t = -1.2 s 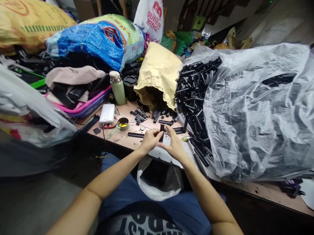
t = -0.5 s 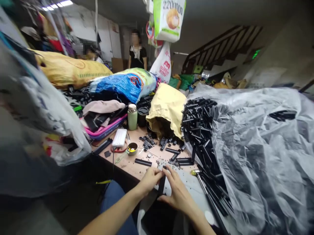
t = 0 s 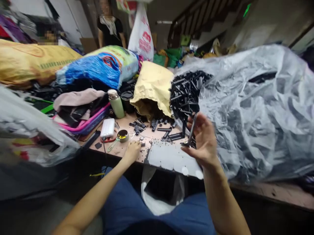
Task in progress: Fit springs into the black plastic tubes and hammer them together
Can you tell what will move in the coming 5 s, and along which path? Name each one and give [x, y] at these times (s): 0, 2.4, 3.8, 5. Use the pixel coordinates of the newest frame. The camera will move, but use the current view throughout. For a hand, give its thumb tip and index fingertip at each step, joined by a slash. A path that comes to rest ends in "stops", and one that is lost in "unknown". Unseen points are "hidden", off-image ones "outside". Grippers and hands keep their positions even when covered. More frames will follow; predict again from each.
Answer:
small hammer with yellow-green head: [194, 162] [194, 162] [194, 162] [184, 168]
black plastic tube: [192, 131] [179, 164] [168, 161] [169, 159]
black strip of springs: hidden [165, 144] [165, 162] hidden
left hand: [138, 149]/[141, 147] [169, 141]/[172, 141] [170, 144]/[171, 152] [166, 162]/[172, 158]
right hand: [172, 155]/[184, 128] [174, 172]/[182, 151] [162, 174]/[170, 146] [189, 180]/[189, 184]

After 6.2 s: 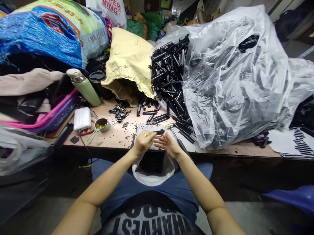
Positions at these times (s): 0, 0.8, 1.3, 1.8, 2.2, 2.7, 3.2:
black plastic tube: [158, 133] [159, 137] [159, 137] [158, 139] stops
left hand: [152, 135]/[155, 132] [162, 156]/[162, 152] [158, 174]/[156, 166] [160, 177]/[156, 169] [155, 158]/[154, 151] [146, 112]/[146, 108] [142, 107]/[139, 101]
right hand: [165, 132]/[157, 134] [162, 140]/[162, 129] [153, 142]/[162, 129] [152, 145]/[160, 130] [153, 144]/[161, 128] [152, 145]/[161, 130] [152, 145]/[160, 131]

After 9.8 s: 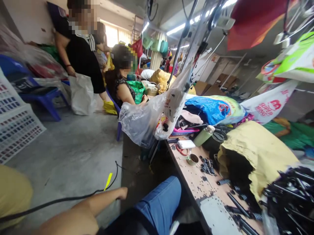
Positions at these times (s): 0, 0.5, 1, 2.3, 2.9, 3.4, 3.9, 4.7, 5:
black plastic tube: hidden hidden hidden [239, 214] [239, 214] [239, 214] [239, 214] [239, 213] outside

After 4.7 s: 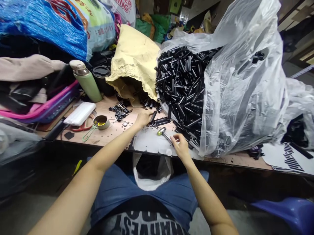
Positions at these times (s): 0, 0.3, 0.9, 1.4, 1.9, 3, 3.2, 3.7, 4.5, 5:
small hammer with yellow-green head: [168, 138] [172, 139] [181, 139] [181, 139] [181, 139] [179, 137] [180, 137] [172, 144] [176, 140] [188, 144]
black plastic tube: [153, 117] [164, 130] [165, 144] [166, 139] [155, 137] [156, 139] [156, 138] [148, 140] hidden hidden
black plastic tube: hidden [153, 117] [153, 117] [153, 117] [153, 117] [153, 117] [153, 117] [153, 117] [154, 113] [167, 132]
black strip of springs: hidden hidden hidden [144, 123] [151, 137] hidden hidden hidden hidden hidden
left hand: [153, 116]/[154, 117] [160, 133]/[163, 133] [150, 99]/[151, 93] [146, 113]/[149, 113] [155, 125]/[158, 125] [154, 142]/[158, 137] [153, 141]/[158, 137] [162, 151]/[159, 137] [151, 119]/[153, 119] [166, 137]/[165, 139]
right hand: [172, 136]/[172, 136] [171, 127]/[158, 127] [159, 154]/[167, 134] [159, 149]/[170, 128] [149, 152]/[159, 124] [174, 142]/[178, 139] [181, 143]/[184, 144] [175, 157]/[172, 158] [180, 145]/[183, 146] [160, 139]/[172, 122]

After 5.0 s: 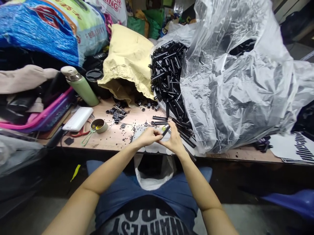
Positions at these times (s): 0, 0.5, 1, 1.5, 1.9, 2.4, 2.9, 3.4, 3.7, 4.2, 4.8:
small hammer with yellow-green head: [184, 147] [184, 147] [184, 147] [184, 147] [184, 147] [177, 134] [163, 138] [142, 150] [168, 138] stops
black plastic tube: [164, 131] [166, 147] [165, 138] [151, 139] [153, 135] [152, 139] [152, 138] [155, 145] [158, 151] hidden hidden
black strip of springs: hidden hidden [144, 131] [148, 140] hidden hidden hidden hidden hidden hidden hidden
left hand: [163, 136]/[163, 138] [157, 107]/[156, 106] [144, 117]/[150, 118] [152, 122]/[154, 130] [156, 134]/[155, 130] [149, 143]/[153, 137] [152, 144]/[154, 135] [156, 147]/[156, 134] [156, 142]/[158, 135] [145, 104]/[144, 100] [137, 109]/[136, 106]
right hand: [157, 138]/[169, 121] [160, 157]/[168, 137] [159, 151]/[170, 125] [146, 156]/[151, 124] [146, 147]/[155, 127] [179, 136]/[181, 137] [166, 143]/[167, 147] [150, 152]/[153, 154] [172, 140]/[175, 144] [170, 137]/[174, 138] [170, 136]/[173, 136]

